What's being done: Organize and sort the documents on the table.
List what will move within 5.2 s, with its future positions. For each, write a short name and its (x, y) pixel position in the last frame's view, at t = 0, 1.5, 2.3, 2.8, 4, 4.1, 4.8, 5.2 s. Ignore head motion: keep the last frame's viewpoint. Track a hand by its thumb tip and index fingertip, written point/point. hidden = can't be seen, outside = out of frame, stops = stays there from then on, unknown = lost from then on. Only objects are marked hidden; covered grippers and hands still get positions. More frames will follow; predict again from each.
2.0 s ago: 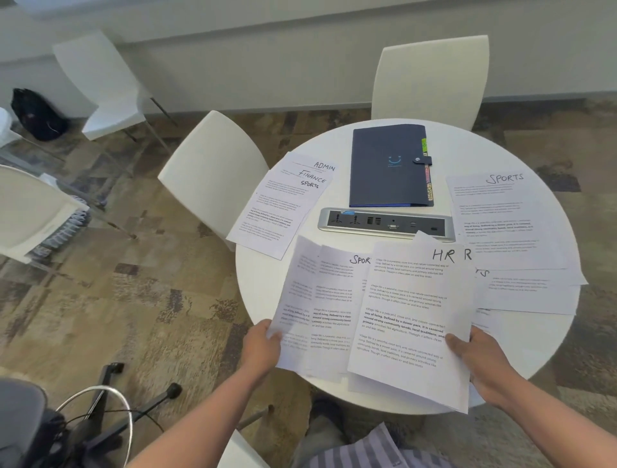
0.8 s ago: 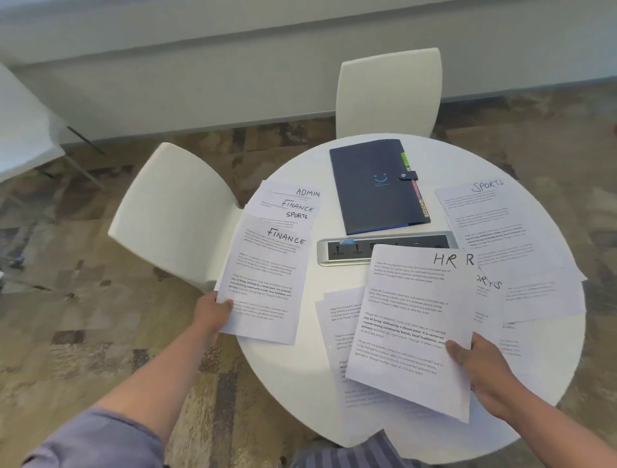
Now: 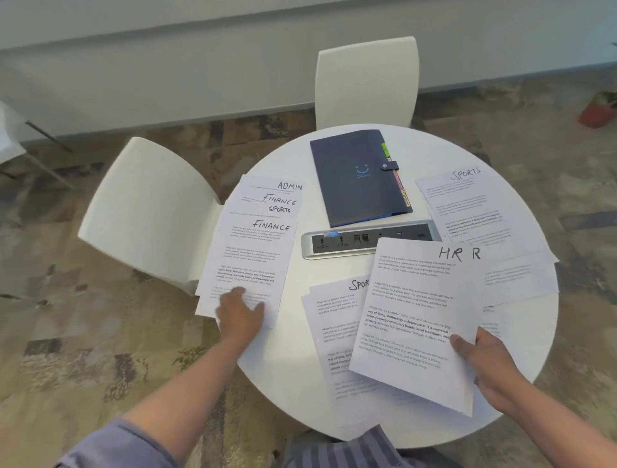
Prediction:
bunch of HR sheets: (420, 321) (443, 326) (384, 305) (401, 308) (473, 329) (462, 326) (395, 311) (386, 307)
sheet labelled FINANCE: (247, 270) (248, 236) stops
sheet labelled SPORTS: (339, 333) (301, 332) (252, 289) (248, 287) (238, 246) stops
sheet labelled ADMIN: (313, 328) (313, 328) (313, 328) (313, 328) (339, 339) (332, 332) (260, 310) (254, 303)
left hand: (268, 308)/(248, 297) (275, 379)/(282, 375) (210, 312)/(218, 312) (242, 310)/(226, 303) (339, 378)/(337, 377) (322, 376)/(322, 371) (223, 344)/(228, 341) (215, 329)/(218, 325)
right hand: (454, 338)/(448, 327) (481, 336)/(471, 325) (417, 318)/(411, 308) (438, 323)/(432, 313) (510, 337)/(501, 329) (500, 333)/(491, 325) (425, 323)/(418, 314) (420, 321)/(413, 311)

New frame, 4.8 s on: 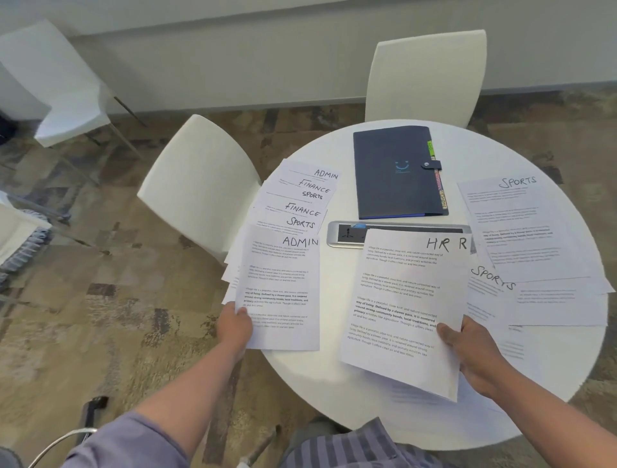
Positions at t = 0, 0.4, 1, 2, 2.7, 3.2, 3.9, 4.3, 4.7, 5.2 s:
bunch of HR sheets: (408, 309) (400, 303) (449, 326) (517, 359) (444, 329) (418, 316) (447, 331) (514, 353) (542, 366) (538, 361)
sheet labelled ADMIN: (280, 288) (276, 280) (258, 242) stops
sheet labelled FINANCE: (415, 400) (415, 400) (415, 400) (428, 358) (319, 316) (282, 299) (279, 298) stops
sheet labelled SPORTS: (488, 302) (488, 302) (488, 302) (488, 302) (488, 302) (488, 302) (450, 311) (429, 316) (433, 322) (428, 322)
left hand: (240, 308)/(244, 307) (235, 295)/(239, 292) (329, 333)/(321, 323) (409, 391)/(385, 376) (279, 340)/(284, 339) (243, 318)/(241, 313) (310, 316)/(307, 312) (422, 377)/(400, 361) (437, 366)/(391, 342) (384, 347)/(387, 363)
right hand: (437, 326)/(432, 316) (432, 323)/(427, 313) (491, 347)/(484, 335) (562, 383)/(551, 369) (483, 347)/(477, 337) (456, 335)/(450, 324) (486, 350)/(479, 341) (561, 379)/(551, 364) (592, 395)/(580, 380) (583, 385)/(573, 371)

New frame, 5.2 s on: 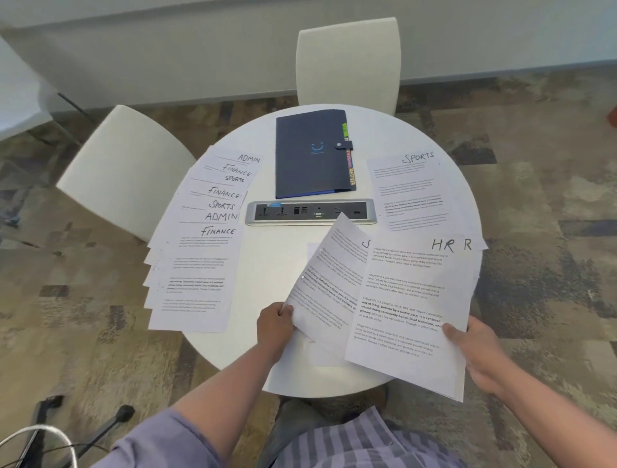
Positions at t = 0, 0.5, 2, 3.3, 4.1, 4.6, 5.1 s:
bunch of HR sheets: (412, 311) (378, 303) (392, 294) (417, 296) (410, 295) (407, 294) (396, 301)
sheet labelled SPORTS: (330, 287) (256, 303) (217, 296) (207, 296) stops
single sheet labelled HR: (323, 352) (323, 352) (323, 352) (334, 294) (323, 297) (294, 315) (253, 331)
left hand: (282, 311)/(285, 325) (205, 352)/(215, 348) (237, 334)/(234, 325) (331, 349)/(300, 343) (306, 327)/(306, 324) (242, 355)/(252, 347) (207, 373)/(220, 366)
right hand: (443, 327)/(437, 316) (408, 315)/(403, 306) (427, 309)/(422, 298) (453, 304)/(444, 295) (446, 303)/(437, 294) (440, 303)/(432, 292) (430, 311)/(422, 302)

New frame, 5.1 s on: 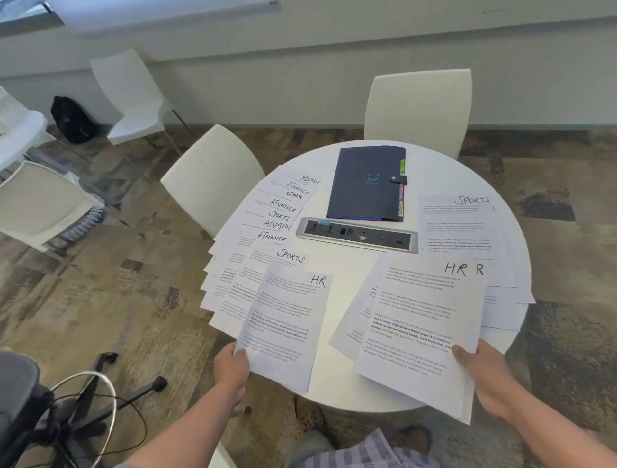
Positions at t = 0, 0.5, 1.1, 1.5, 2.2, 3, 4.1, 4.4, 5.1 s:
bunch of HR sheets: (423, 332) (394, 322) (433, 340) (482, 339) (487, 339) (468, 350) (444, 342) (446, 339) (438, 335)
single sheet labelled HR: (284, 324) (284, 321) (291, 317) (296, 318) (296, 318) (296, 318) (296, 318) (296, 318) (293, 314)
sheet labelled ADMIN: (358, 314) (358, 314) (358, 314) (390, 315) (392, 321) (387, 321) (348, 335) (359, 326) (360, 321)
left hand: (239, 354)/(251, 350) (243, 348)/(247, 351) (300, 332)/(283, 322) (377, 352)/(347, 320) (374, 357)/(344, 326) (353, 342)/(349, 343) (304, 367)/(310, 372) (318, 354)/(319, 367) (334, 353)/(329, 317)
right hand: (456, 349)/(450, 339) (423, 340)/(420, 332) (470, 362)/(466, 351) (522, 362)/(515, 350) (528, 359)/(520, 350) (506, 368)/(499, 358) (479, 358)/(472, 348) (481, 358)/(475, 348) (468, 357)/(466, 345)

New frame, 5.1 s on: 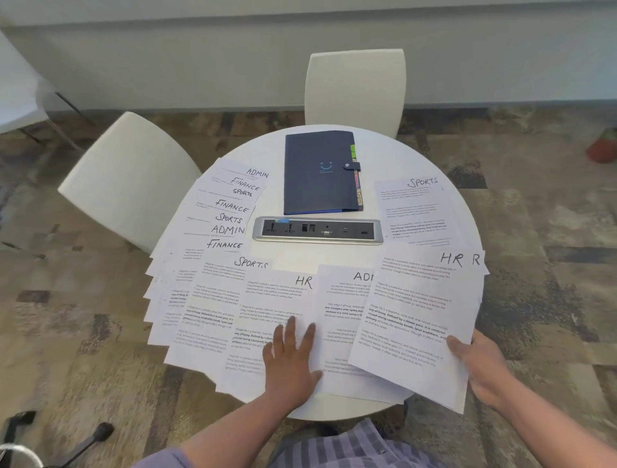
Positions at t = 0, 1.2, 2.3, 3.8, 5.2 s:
bunch of HR sheets: (418, 322) (436, 337) (433, 346) (456, 318) (424, 318)
single sheet labelled HR: (270, 333) (261, 328) (260, 328) (294, 340) (277, 336)
sheet labelled ADMIN: (345, 330) (345, 330) (332, 313) (360, 315) (332, 305)
left hand: (320, 364)/(309, 326) (302, 349)/(299, 317) (318, 358)/(307, 318) (335, 358)/(333, 313) (344, 339)/(321, 303)
right hand: (450, 340)/(445, 328) (466, 360)/(462, 350) (467, 371)/(462, 359) (492, 331)/(484, 323) (458, 333)/(451, 324)

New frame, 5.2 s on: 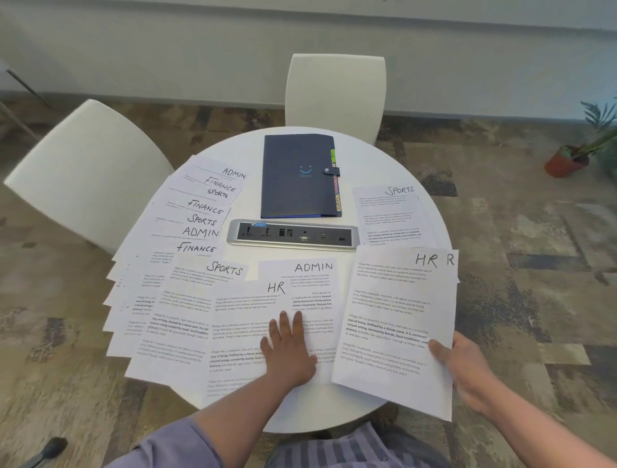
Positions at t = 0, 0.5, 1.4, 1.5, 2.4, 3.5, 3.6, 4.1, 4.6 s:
bunch of HR sheets: (398, 327) (455, 315) (493, 286) (493, 285) (448, 282) (473, 293) (476, 294) (479, 294) (475, 292)
sheet labelled SPORTS: (393, 224) (393, 224) (398, 238) (400, 238) (360, 326) (363, 339) (362, 340) (368, 335) (389, 329)
left hand: (319, 349)/(297, 311) (370, 317)/(358, 310) (400, 269)/(372, 271) (399, 269)/(378, 273) (338, 391)/(347, 402) (414, 326)/(396, 296) (413, 322)/(396, 291) (424, 316)/(400, 285) (444, 284)/(433, 292)
right hand: (430, 342)/(424, 333) (488, 330)/(481, 320) (527, 298)/(517, 290) (526, 296)/(516, 288) (478, 289)/(468, 284) (505, 305)/(495, 297) (507, 306)/(497, 298) (511, 306)/(502, 300) (506, 303)/(496, 297)

